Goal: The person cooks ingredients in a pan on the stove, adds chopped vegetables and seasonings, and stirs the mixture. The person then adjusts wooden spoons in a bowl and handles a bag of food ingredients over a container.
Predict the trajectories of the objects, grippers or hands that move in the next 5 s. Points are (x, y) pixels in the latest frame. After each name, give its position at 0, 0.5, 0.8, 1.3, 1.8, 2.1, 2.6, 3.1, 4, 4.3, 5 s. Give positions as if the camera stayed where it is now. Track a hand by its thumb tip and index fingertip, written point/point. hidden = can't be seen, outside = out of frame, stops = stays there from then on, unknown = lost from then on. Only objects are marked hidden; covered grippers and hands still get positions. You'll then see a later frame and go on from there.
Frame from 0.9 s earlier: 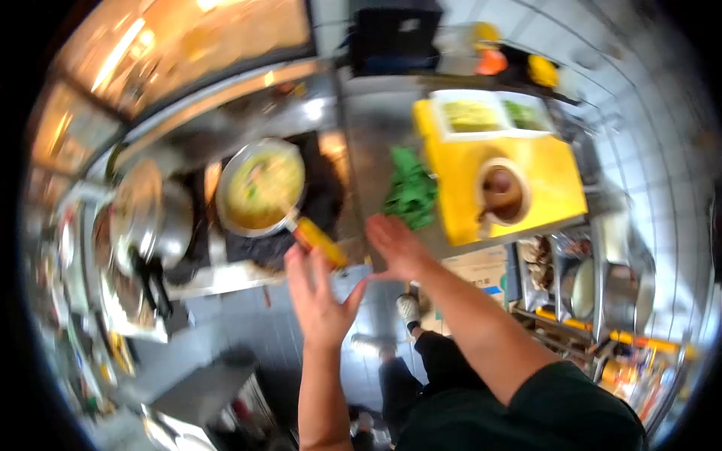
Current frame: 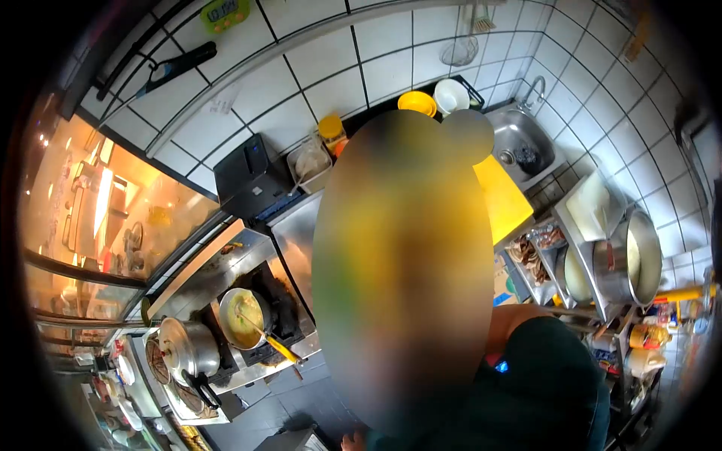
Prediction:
small yellow bowl: hidden hidden (413, 104) (411, 105) (449, 210) stops
larger yellow bowl: (417, 104) (417, 104) (417, 104) (417, 104) (417, 104) (417, 104) (417, 104) (414, 106) (489, 106) (520, 130) (455, 88)
rectangular metal container: (310, 165) (310, 165) (310, 165) (310, 165) (310, 165) (310, 166) (313, 240) (333, 299) (325, 291) stops
clear plastic bag of food: (310, 160) (310, 160) (310, 160) (310, 160) (310, 160) (309, 160) (316, 233) (335, 294) (328, 286) stops
metal spoon: hidden (297, 186) (297, 186) (297, 186) (297, 186) (297, 186) (298, 270) (324, 326) (312, 321) (309, 323) (317, 322)
left hand: (360, 430)/(345, 421) (377, 403)/(368, 401) (375, 396)/(362, 395) (358, 368)/(348, 363) (329, 205)/(328, 210) (308, 172)/(316, 178) (311, 263)/(316, 261) (335, 323)/(335, 319) (325, 317)/(325, 308) (321, 319)/(322, 309) (329, 318)/(327, 309)
right hand: (370, 371)/(359, 370) (423, 115)/(423, 115) (414, 118)/(416, 116) (417, 109)/(413, 102) (456, 227)/(451, 222) (456, 229)/(450, 214) (409, 200)/(404, 190) (422, 125)/(419, 120) (498, 122)/(499, 120) (522, 133)/(521, 136) (471, 101)/(469, 105)

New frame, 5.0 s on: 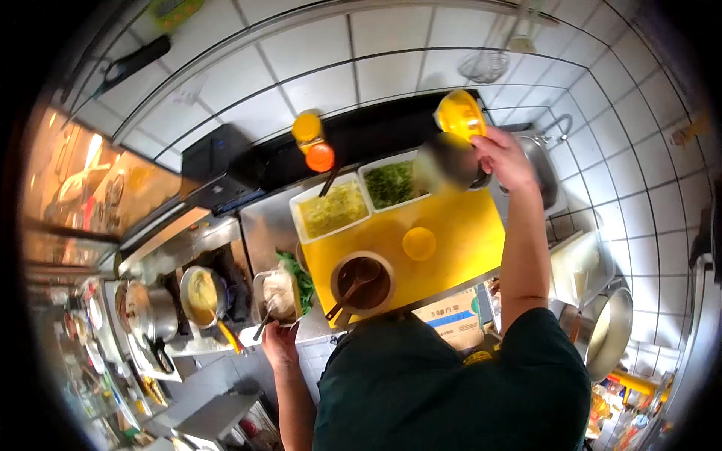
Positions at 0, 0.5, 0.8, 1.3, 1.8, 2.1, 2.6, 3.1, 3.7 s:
larger yellow bowl: (460, 116) (403, 122) (399, 130) stops
rectangular metal container: (275, 298) (278, 294) (287, 292) (291, 298) (295, 300) (299, 303) (301, 303) (307, 314) (302, 309)
clear plastic bag of food: (279, 292) (280, 287) (282, 288) (284, 292) (289, 296) (293, 294) (288, 299) (306, 298) (304, 294)
metal spoon: (263, 324) (267, 318) (270, 318) (277, 315) (276, 320) (280, 318) (280, 317) (283, 319) (286, 309)
left hand: (274, 323)/(275, 311) (277, 317)/(280, 312) (284, 316)/(285, 308) (285, 320)/(286, 309) (287, 320)/(287, 309) (287, 322)/(285, 309) (289, 320)/(289, 308) (292, 325)/(290, 310) (267, 322)/(248, 314)
right hand: (475, 138)/(471, 141) (407, 139)/(404, 127) (309, 282)/(299, 276) (292, 276)/(294, 274) (310, 285)/(300, 284) (286, 260)/(287, 257) (305, 288)/(289, 284) (295, 281)/(293, 276) (296, 273)/(298, 270)

